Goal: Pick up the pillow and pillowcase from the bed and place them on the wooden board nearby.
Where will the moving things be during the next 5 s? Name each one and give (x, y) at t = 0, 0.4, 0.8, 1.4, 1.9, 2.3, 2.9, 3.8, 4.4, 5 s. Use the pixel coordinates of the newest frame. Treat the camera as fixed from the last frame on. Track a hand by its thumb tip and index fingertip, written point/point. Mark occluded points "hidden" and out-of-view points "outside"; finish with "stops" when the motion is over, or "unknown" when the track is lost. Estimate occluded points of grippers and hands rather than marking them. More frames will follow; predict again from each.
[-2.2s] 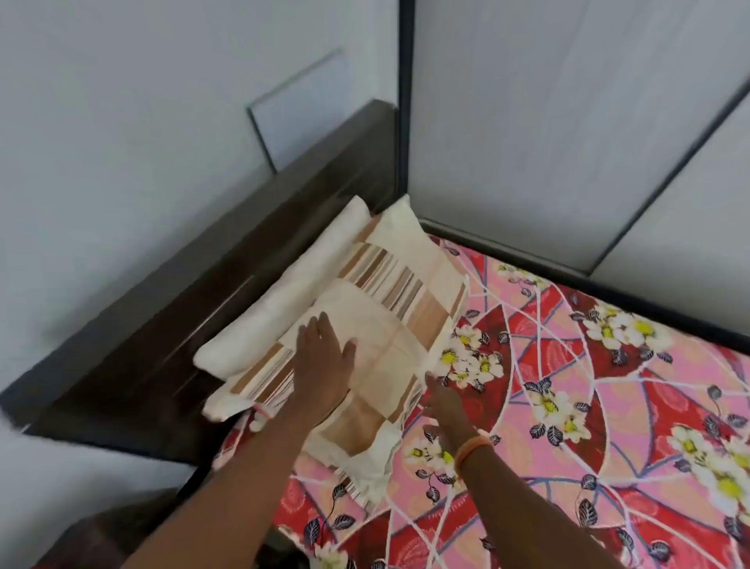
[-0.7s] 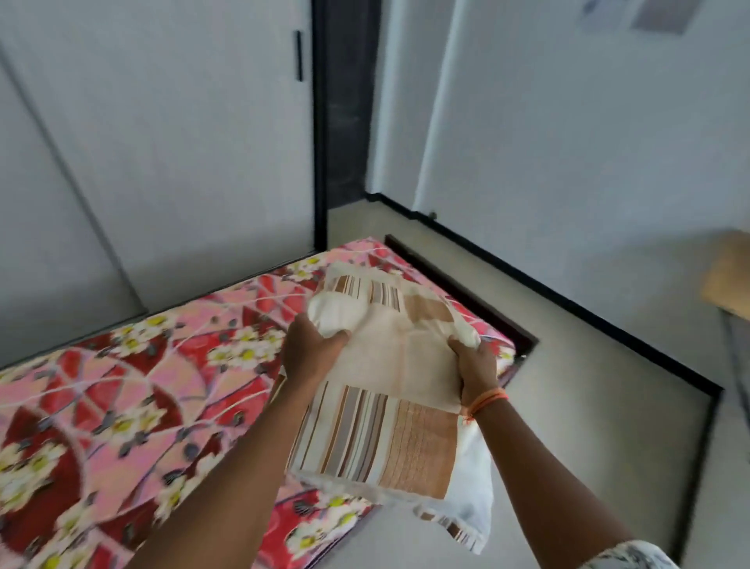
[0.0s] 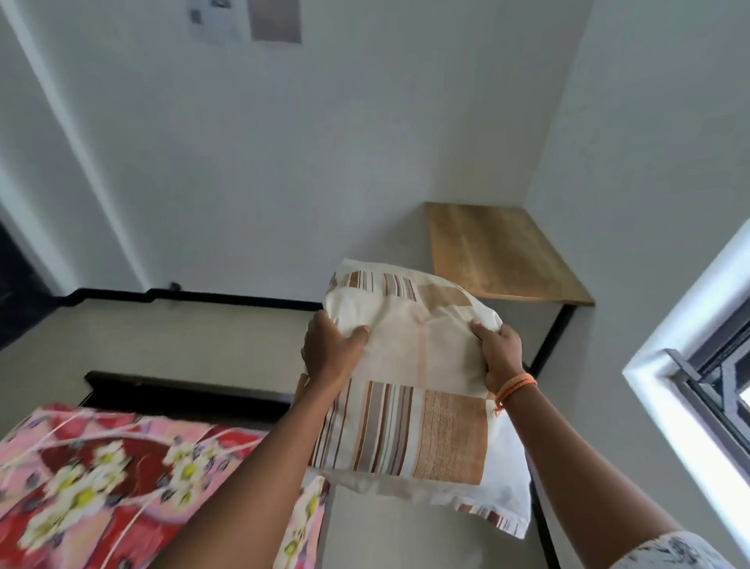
cream pillow with brown striped case: (416, 370) (488, 263) (518, 216) (518, 226) (534, 223) (510, 270) stops
left hand: (365, 324)/(332, 315) (452, 236)/(428, 232) (495, 204)/(467, 204) (513, 235)/(482, 229) (500, 259)/(479, 257) (414, 295)/(389, 296) outside unknown
right hand: (471, 320)/(477, 330) (525, 235)/(528, 247) (550, 189)/(556, 197) (529, 232)/(548, 231) (516, 252)/(530, 244) (428, 287)/(426, 274) outside unknown

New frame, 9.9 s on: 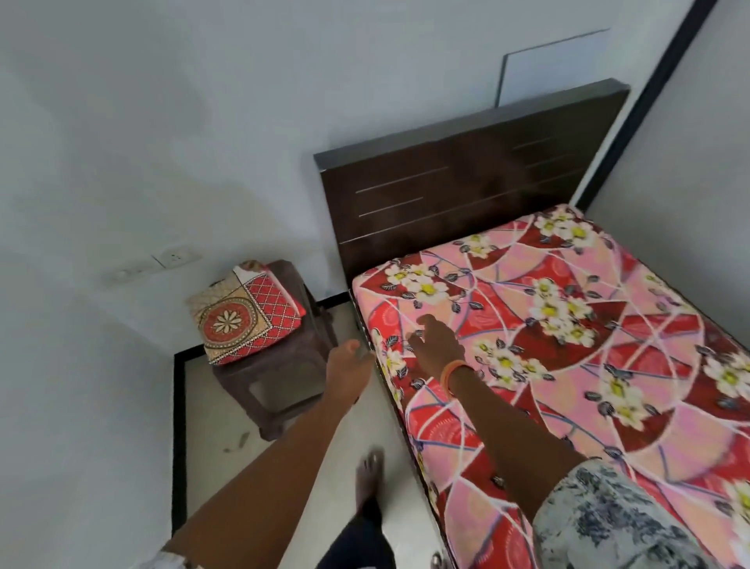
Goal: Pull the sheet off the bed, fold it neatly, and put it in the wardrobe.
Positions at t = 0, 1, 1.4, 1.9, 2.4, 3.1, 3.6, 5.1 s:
pink and red floral bedsheet: (598, 375) (460, 287) (485, 290) (527, 298) (533, 296) (542, 303) (577, 314) (597, 384)
left hand: (370, 349)/(365, 348) (361, 289)/(367, 289) (406, 310)/(408, 309) (453, 292)/(449, 267) (456, 295)/(476, 275) (493, 276)/(499, 244) (494, 277)/(506, 261) (512, 265)/(513, 263)
right hand: (409, 331)/(415, 320) (387, 271)/(396, 278) (438, 298)/(448, 303) (470, 276)/(485, 278) (506, 282)/(507, 284) (539, 235)/(562, 233) (531, 308)/(537, 307) (534, 302)/(524, 305)

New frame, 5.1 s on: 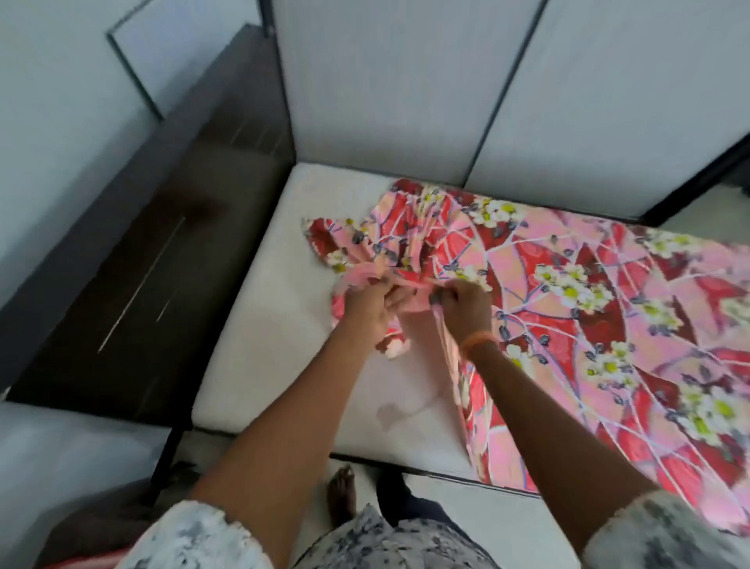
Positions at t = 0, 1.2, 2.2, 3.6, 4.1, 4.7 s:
pink and red floral bedsheet: (562, 328) outside outside (744, 362) outside (694, 312)
left hand: (394, 282)/(396, 281) (697, 332)/(701, 284) outside outside outside (721, 342)/(686, 342)
right hand: (442, 298)/(436, 306) (729, 294)/(716, 295) outside outside unknown

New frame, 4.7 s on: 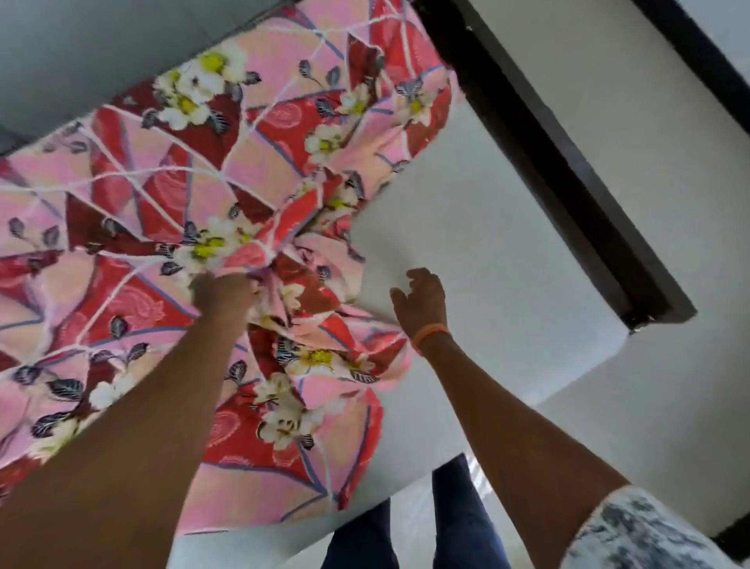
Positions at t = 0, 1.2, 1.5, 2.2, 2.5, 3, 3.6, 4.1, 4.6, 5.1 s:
pink and red floral bedsheet: (199, 246) (218, 169) (192, 217) (60, 339) (67, 343) (95, 346) (37, 380) (50, 435) (62, 442) outside
left hand: (265, 264)/(250, 279) (308, 145)/(310, 202) (278, 155)/(303, 205) (271, 366)/(269, 373) (251, 342)/(228, 333) (173, 315)/(218, 338) (255, 427)/(246, 417) (197, 445)/(201, 454) (208, 488)/(206, 502) outside
right hand: (388, 290)/(401, 275) (357, 109)/(361, 103) (330, 229)/(330, 224) (323, 332)/(319, 327) (237, 212)/(261, 197) (265, 292)/(271, 292) (162, 320)/(195, 284) (211, 414)/(209, 393) (247, 492)/(238, 437) outside

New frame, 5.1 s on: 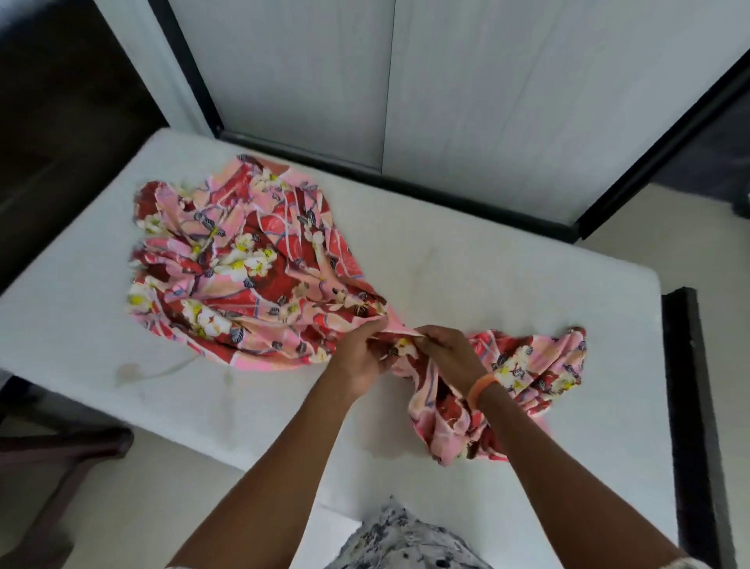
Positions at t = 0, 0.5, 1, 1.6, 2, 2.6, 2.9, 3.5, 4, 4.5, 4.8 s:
pink and red floral bedsheet: (328, 305) (349, 311) (405, 359) (385, 341) (148, 356) (109, 339) (130, 310) (158, 296) (153, 292) (185, 299) (170, 309)
left hand: (392, 326)/(396, 327) (443, 347)/(445, 320) (478, 282)/(468, 289) (123, 280)/(126, 247) (108, 217)/(104, 220) outside/(29, 192) outside (1, 192)/outside outside (17, 154)/(10, 116) (78, 128)/(108, 154)
right hand: (421, 345)/(410, 345) (501, 277)/(484, 306) (482, 338)/(507, 260) (534, 272)/(527, 262) (142, 236)/(152, 219) (11, 257)/(35, 188) (81, 149)/(95, 160) (176, 93)/(207, 148) (255, 202)/(263, 199) (207, 162)/(211, 192) (148, 154)/(154, 153)

